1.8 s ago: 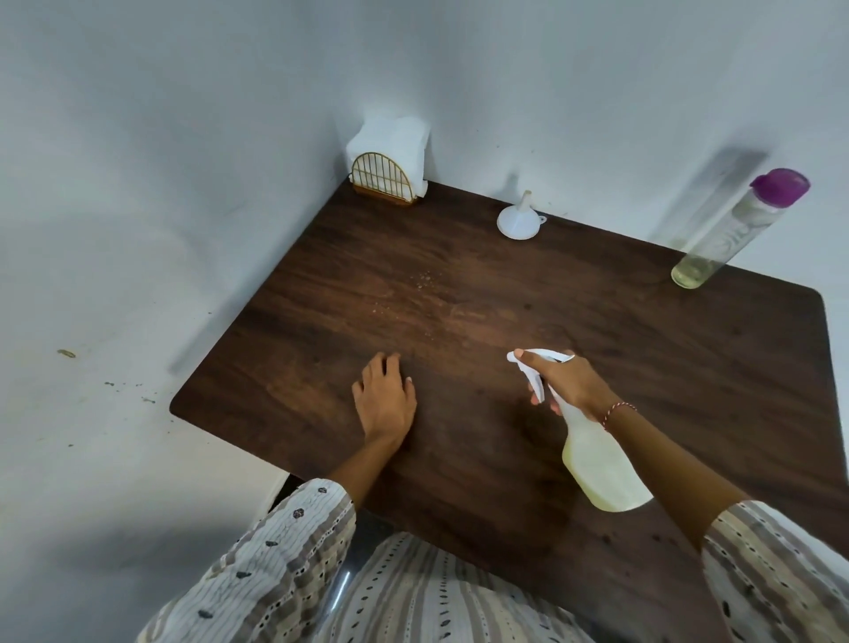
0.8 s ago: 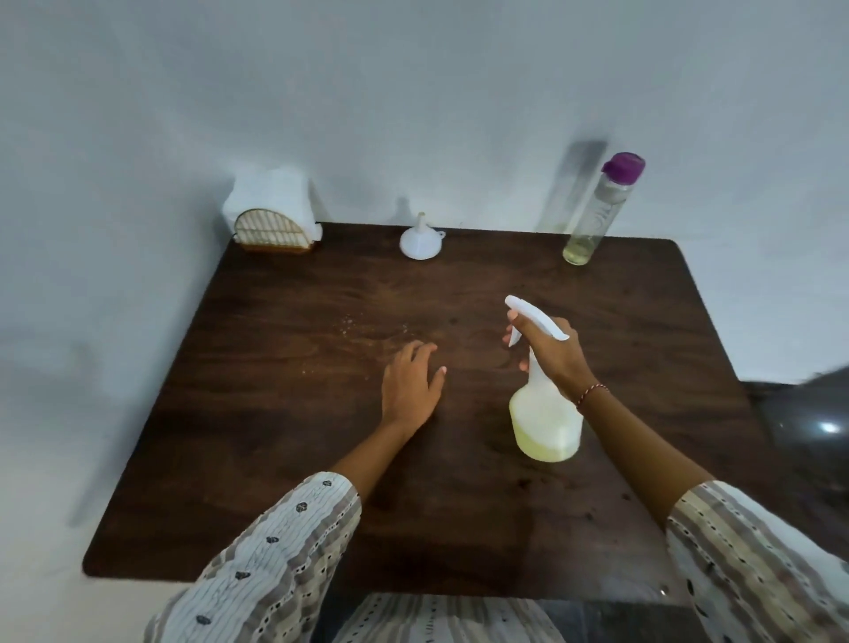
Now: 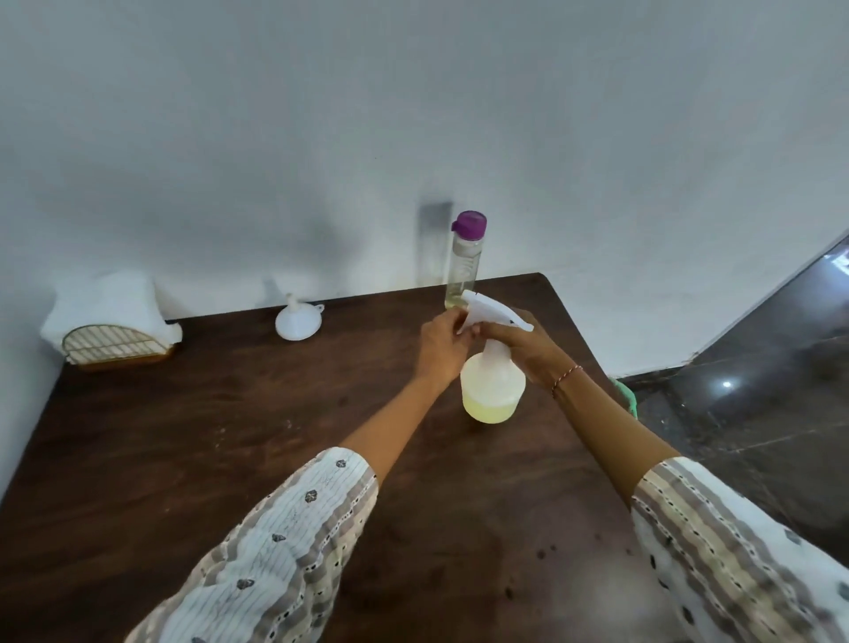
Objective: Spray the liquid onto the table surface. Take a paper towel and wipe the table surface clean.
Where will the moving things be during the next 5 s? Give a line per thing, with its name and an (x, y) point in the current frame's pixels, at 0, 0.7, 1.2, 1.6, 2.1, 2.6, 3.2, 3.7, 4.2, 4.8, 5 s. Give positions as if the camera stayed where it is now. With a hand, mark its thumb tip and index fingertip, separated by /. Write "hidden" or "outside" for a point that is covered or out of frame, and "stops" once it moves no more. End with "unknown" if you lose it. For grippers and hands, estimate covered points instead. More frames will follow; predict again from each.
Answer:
white spray bottle with yellow liquid: (494, 367) (509, 318) stops
white paper towel sheet: hidden hidden hidden hidden hidden hidden hidden hidden (102, 314) (118, 301) (130, 305)
left hand: (474, 323)/(470, 316) (511, 277)/(510, 283) (486, 314)/(476, 290) (370, 327)/(354, 297) (132, 348)/(102, 320) (98, 334)/(84, 308) (99, 330)/(82, 306) (63, 303)/(52, 293) (76, 304)/(83, 304) (101, 293)/(105, 291) (101, 295)/(113, 292)
right hand: (475, 326)/(467, 313) (525, 290)/(525, 281) (512, 317)/(539, 295) (388, 320)/(404, 280) (180, 324)/(184, 291) (142, 312)/(150, 308) (129, 286)/(136, 291) (106, 291)/(101, 293) (101, 308)/(106, 302) (103, 288)/(104, 274) (118, 274)/(127, 279)

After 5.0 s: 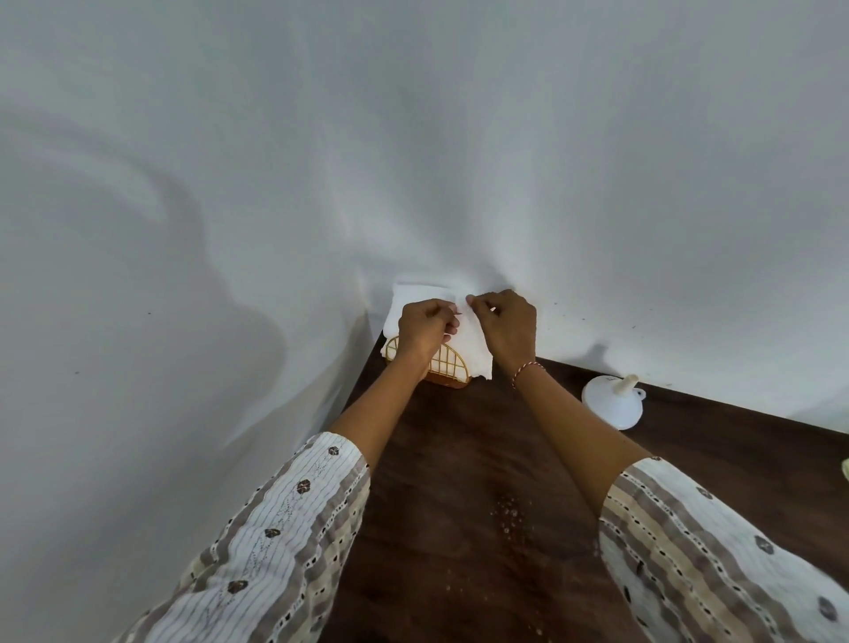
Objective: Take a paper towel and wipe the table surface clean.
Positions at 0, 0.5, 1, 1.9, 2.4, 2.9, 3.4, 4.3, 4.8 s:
white paper towel sheet: (468, 331) (454, 318) (461, 291) (504, 474) (529, 480) (526, 503) (503, 557) (529, 579) (564, 608)
left hand: (448, 312)/(458, 312) (440, 292)/(452, 294) (416, 274)/(399, 271) (493, 472)/(493, 462) (446, 526)/(443, 482) (439, 526)/(438, 481) (442, 529)/(440, 482) (464, 534)/(456, 489) (465, 533)/(456, 489)
right hand: (474, 297)/(473, 302) (443, 319)/(457, 296) (487, 271)/(480, 267) (520, 506)/(516, 442) (541, 506)/(525, 473) (542, 532)/(514, 489) (486, 563)/(469, 525) (535, 578)/(524, 525) (571, 627)/(557, 596)

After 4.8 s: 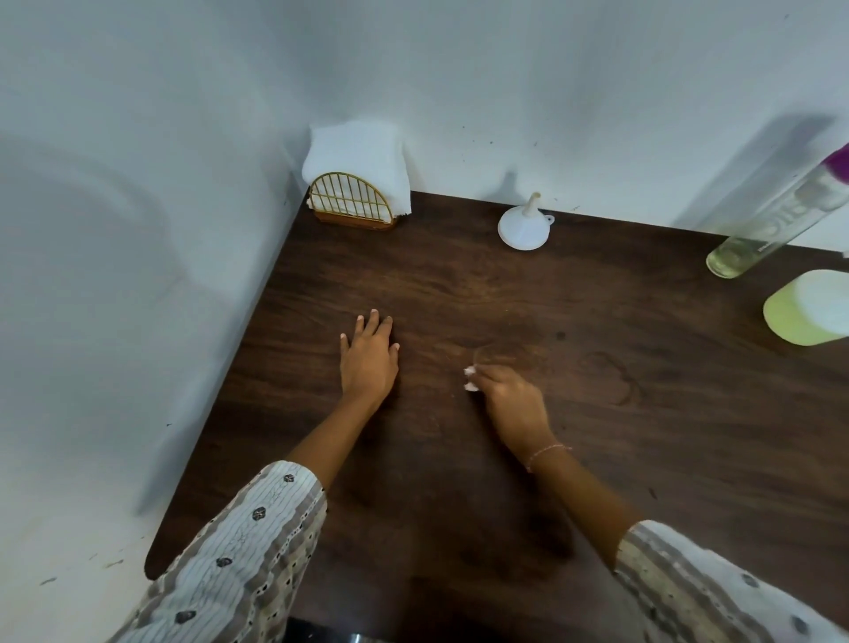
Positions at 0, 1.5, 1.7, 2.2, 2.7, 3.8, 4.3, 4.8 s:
white paper towel sheet: (472, 379) (525, 342) (479, 319) (428, 306) (390, 303) (359, 456) (453, 487) (529, 460)
left hand: (393, 339)/(384, 309) (432, 344)/(444, 317) (416, 343)/(421, 313) (356, 356)/(359, 322) (331, 360)/(324, 327) (315, 406)/(310, 381) (391, 422)/(387, 390) (436, 422)/(434, 389)
right hand: (477, 389)/(468, 373) (534, 363)/(524, 343) (486, 336)/(477, 310) (432, 323)/(426, 298) (398, 323)/(392, 303) (377, 484)/(361, 473) (464, 518)/(446, 504) (535, 472)/(520, 448)

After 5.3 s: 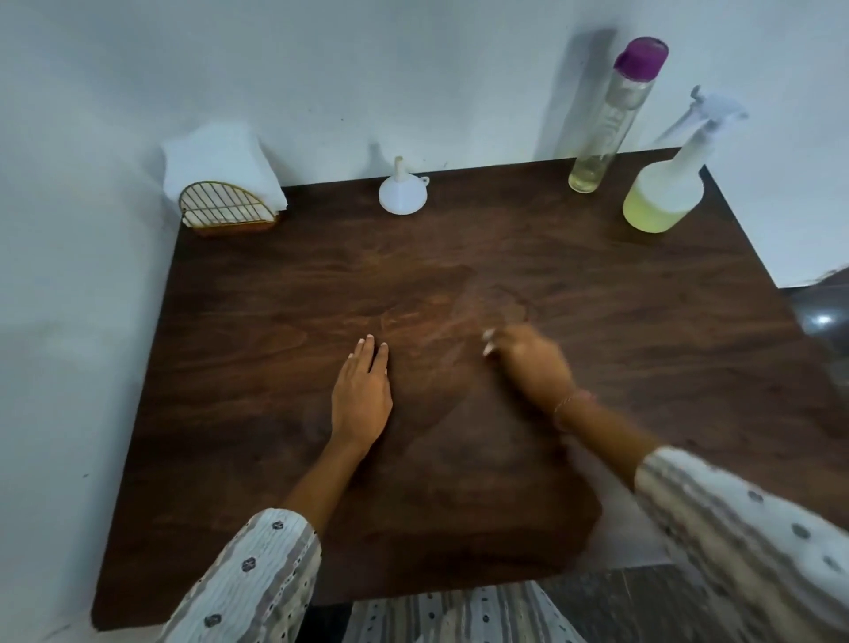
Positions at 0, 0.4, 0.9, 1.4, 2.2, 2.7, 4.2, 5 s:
white paper towel sheet: (490, 341) (462, 385) (475, 348) (471, 302) (369, 298) (404, 289) (475, 283) (378, 368)
left hand: (379, 363)/(377, 334) (412, 348)/(408, 324) (414, 346)/(411, 321) (391, 329)/(388, 309) (365, 337)/(361, 312) (382, 336)/(381, 313) (423, 336)/(413, 305) (346, 433)/(338, 416)
right hand: (496, 353)/(487, 348) (478, 398)/(461, 389) (485, 363)/(473, 357) (478, 312)/(468, 304) (376, 305)/(369, 302) (414, 301)/(402, 290) (484, 289)/(476, 276) (383, 375)/(377, 360)

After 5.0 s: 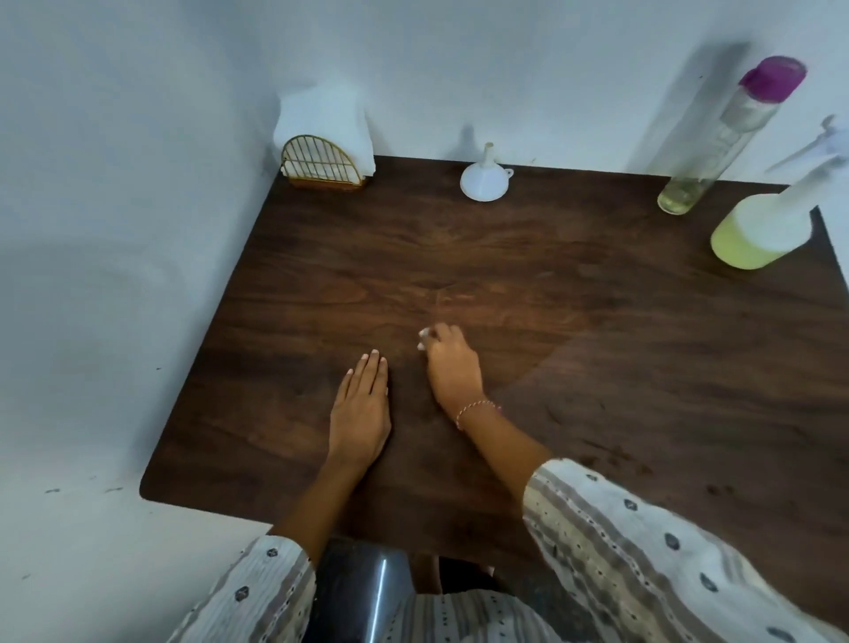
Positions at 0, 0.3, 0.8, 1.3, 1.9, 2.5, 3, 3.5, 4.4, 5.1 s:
white paper towel sheet: (424, 338) (587, 370) (659, 454) (577, 438) (621, 390) (647, 308) (641, 332) (618, 360) (676, 423) outside
left hand: (382, 390)/(377, 375) (438, 395)/(441, 367) (537, 445)/(550, 417) (533, 444)/(541, 417) (539, 392)/(553, 359) (526, 345)/(528, 316) (535, 359)/(538, 327) (556, 391)/(562, 352) (609, 423)/(605, 403) outside
right hand: (428, 345)/(425, 332) (591, 387)/(588, 374) (662, 465)/(656, 450) (583, 452)/(579, 439) (622, 404)/(616, 389) (664, 306)/(657, 303) (647, 340)/(643, 333) (627, 367)/(621, 354) (684, 432)/(674, 417) outside

